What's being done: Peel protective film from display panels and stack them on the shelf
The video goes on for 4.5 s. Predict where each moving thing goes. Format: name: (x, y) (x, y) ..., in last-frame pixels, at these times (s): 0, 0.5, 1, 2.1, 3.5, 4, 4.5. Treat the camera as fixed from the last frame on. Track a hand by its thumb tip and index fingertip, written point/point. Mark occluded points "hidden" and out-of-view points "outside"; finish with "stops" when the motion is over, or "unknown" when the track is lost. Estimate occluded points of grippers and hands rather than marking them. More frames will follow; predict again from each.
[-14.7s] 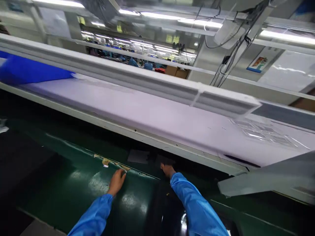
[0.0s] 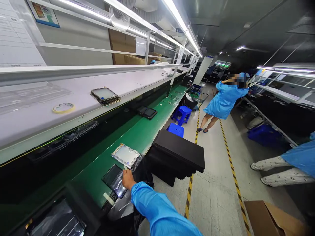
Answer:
right hand: (124, 181)/(123, 171) (121, 187)/(120, 178) unknown

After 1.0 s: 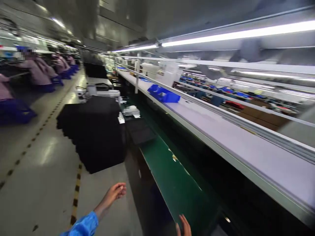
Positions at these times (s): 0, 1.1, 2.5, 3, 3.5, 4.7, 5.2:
empty black divided tray: (140, 133) (143, 109) outside outside outside outside outside
left hand: (127, 186)/(127, 187) (117, 144)/(119, 149) outside outside outside outside outside

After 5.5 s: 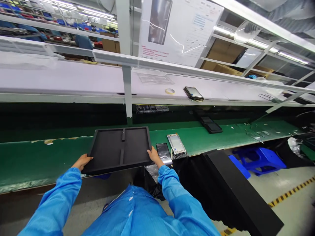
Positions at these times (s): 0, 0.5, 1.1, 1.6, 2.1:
black display panel with silver back: (164, 153) (164, 152) (169, 152) (152, 173) (145, 145)
right hand: (150, 150)/(152, 146) (163, 165)/(163, 157) (178, 163)/(175, 158) (168, 170)/(161, 164) (146, 149)/(147, 145)

